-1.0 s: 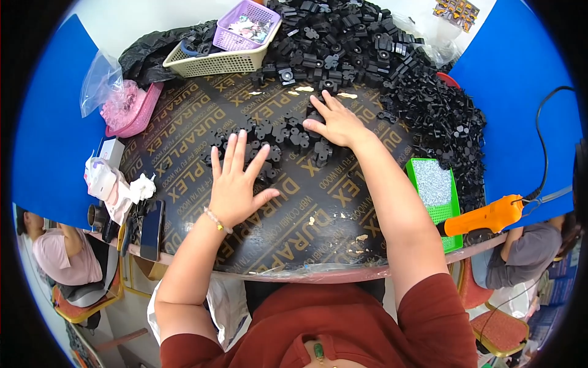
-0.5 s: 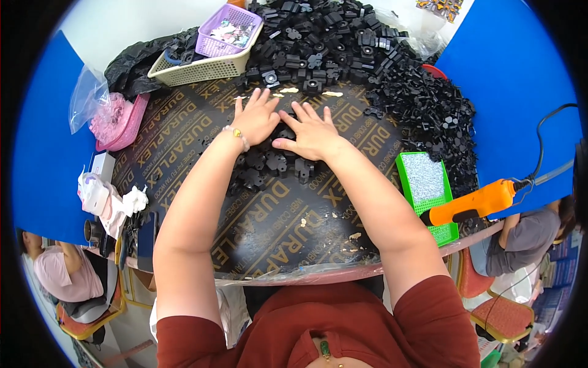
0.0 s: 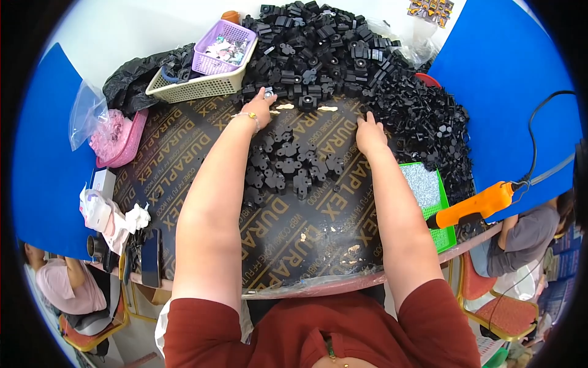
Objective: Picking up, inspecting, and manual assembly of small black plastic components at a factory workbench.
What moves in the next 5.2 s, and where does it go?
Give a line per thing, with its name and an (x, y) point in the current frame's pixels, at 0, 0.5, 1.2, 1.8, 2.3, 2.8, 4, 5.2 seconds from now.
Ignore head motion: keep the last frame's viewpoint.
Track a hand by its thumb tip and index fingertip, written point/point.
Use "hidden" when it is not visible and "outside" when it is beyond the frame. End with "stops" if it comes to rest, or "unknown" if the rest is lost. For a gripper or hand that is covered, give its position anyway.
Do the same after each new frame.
black plastic housing: (268, 94) (283, 107) (308, 168) (299, 174) (304, 177) (310, 180) hidden hidden
small black plastic insert: hidden (369, 156) (340, 164) (324, 168) (322, 169) (325, 172) hidden hidden
black plastic housing: (308, 102) (308, 102) (308, 102) (308, 102) (308, 102) (308, 102) (312, 101) (299, 180)
left hand: (261, 113)/(275, 98) (284, 116)/(280, 96) (305, 175)/(295, 148) (286, 168)/(294, 154) (292, 173)/(301, 158) (302, 178)/(307, 162) (307, 110)/(308, 94) (285, 183)/(292, 164)
right hand: (363, 132)/(360, 123) (372, 162)/(367, 154) (350, 163)/(346, 147) (329, 175)/(330, 166) (330, 175)/(325, 161) (330, 178)/(326, 163) (378, 161)/(378, 156) (323, 186)/(314, 178)

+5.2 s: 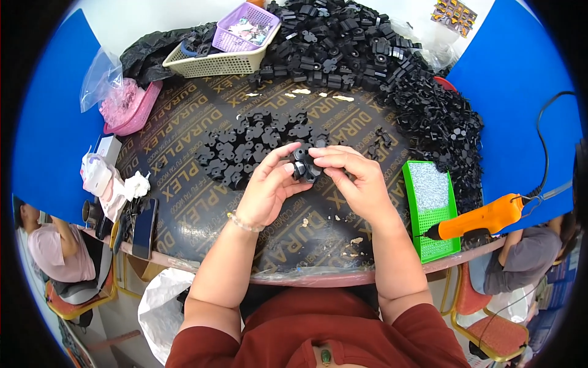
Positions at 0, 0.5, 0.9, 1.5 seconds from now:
left hand: (288, 164)/(296, 146) (290, 166)/(300, 148) (296, 170)/(303, 150) (300, 175)/(293, 146)

